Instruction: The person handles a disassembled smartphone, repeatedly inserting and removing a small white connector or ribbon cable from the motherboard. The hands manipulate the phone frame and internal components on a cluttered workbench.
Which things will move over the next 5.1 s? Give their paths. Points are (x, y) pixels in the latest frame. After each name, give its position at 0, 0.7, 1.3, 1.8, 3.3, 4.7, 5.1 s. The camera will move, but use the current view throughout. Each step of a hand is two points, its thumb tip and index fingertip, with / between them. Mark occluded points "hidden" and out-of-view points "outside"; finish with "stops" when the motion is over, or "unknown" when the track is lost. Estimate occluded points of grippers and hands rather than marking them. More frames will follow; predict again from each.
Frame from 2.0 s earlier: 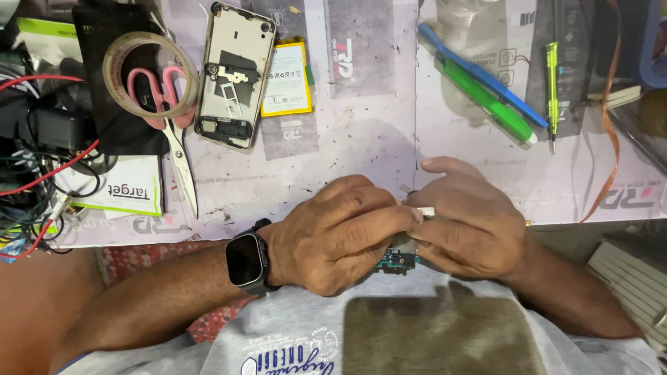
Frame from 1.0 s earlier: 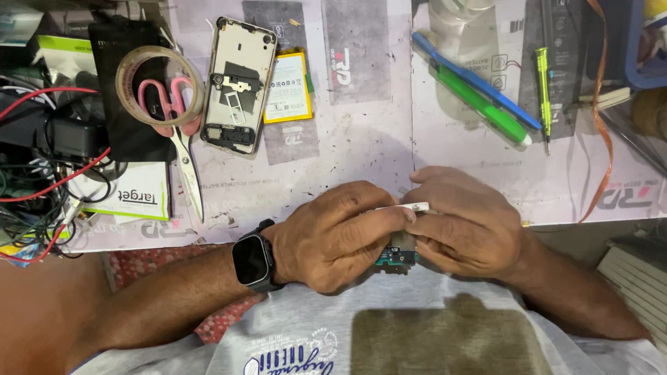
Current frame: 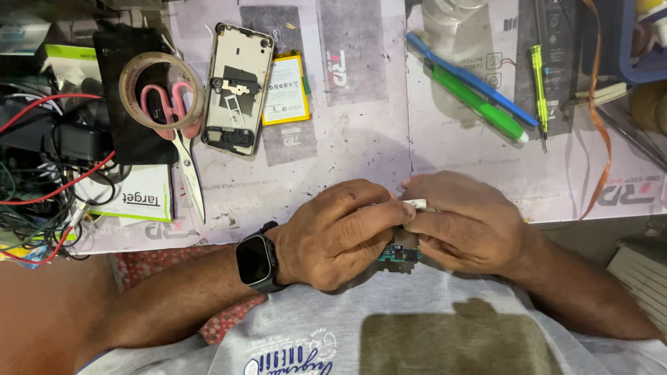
white smartphone frame with motherboard: (400, 230) (402, 230) (402, 230) (403, 230) (422, 143) (407, 211) (409, 200)
left hand: (383, 222)/(384, 226) (388, 231)/(385, 227) (388, 228)/(384, 225) (387, 228)/(389, 220) (344, 249)/(347, 220) (388, 235)/(391, 222) (385, 209)/(406, 188)
right hand: (408, 236)/(409, 214) (408, 240)/(408, 214) (406, 235)/(411, 219) (410, 233)/(412, 218) (450, 150)/(463, 137) (424, 200)/(429, 192) (426, 193)/(431, 190)

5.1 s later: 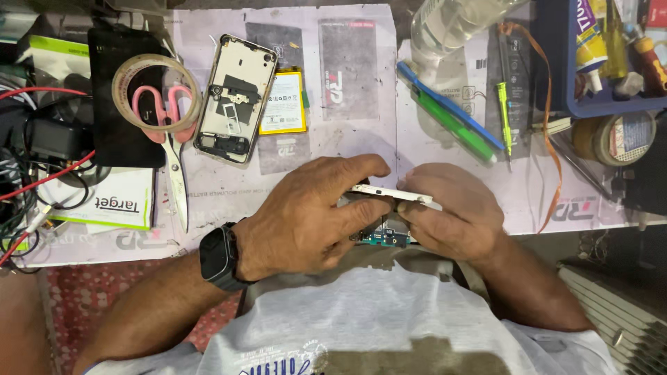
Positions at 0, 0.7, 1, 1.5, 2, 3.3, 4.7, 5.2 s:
white smartphone frame with motherboard: (388, 211) (386, 212) (387, 214) (388, 216) (390, 217) (390, 222) (390, 228) (392, 229)
left hand: (366, 220)/(386, 199) (371, 226)/(382, 208) (375, 225)/(385, 206) (379, 226)/(371, 216) (379, 223)/(367, 217) (371, 215)/(402, 187) (362, 223)/(395, 192) (371, 229)/(388, 207)

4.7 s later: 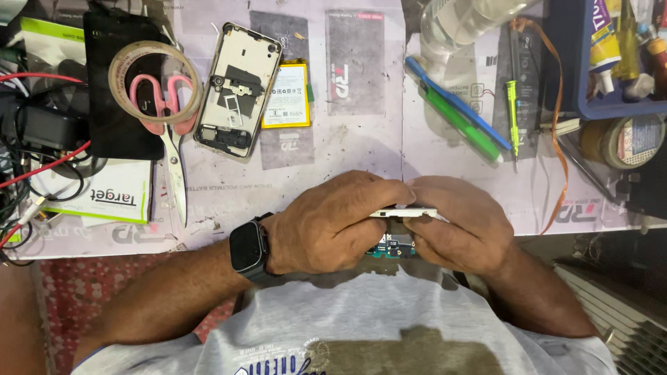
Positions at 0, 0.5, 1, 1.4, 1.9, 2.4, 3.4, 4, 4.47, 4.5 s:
left hand: (369, 222)/(404, 191) (378, 228)/(397, 206) (379, 222)/(410, 191) (388, 232)/(373, 227) (390, 233)/(378, 223) (394, 233)/(381, 223) (391, 229)/(389, 219) (389, 230)/(385, 222) (393, 235)/(388, 220) (393, 235)/(387, 221)

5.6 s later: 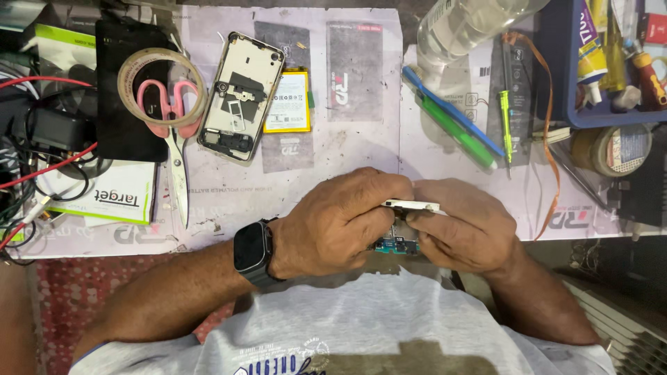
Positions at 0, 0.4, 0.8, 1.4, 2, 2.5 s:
left hand: (382, 229)/(379, 221) (384, 223)/(386, 215) (389, 217)/(407, 198) (391, 218)/(406, 201) (393, 216)/(404, 205) (395, 219)/(408, 200)

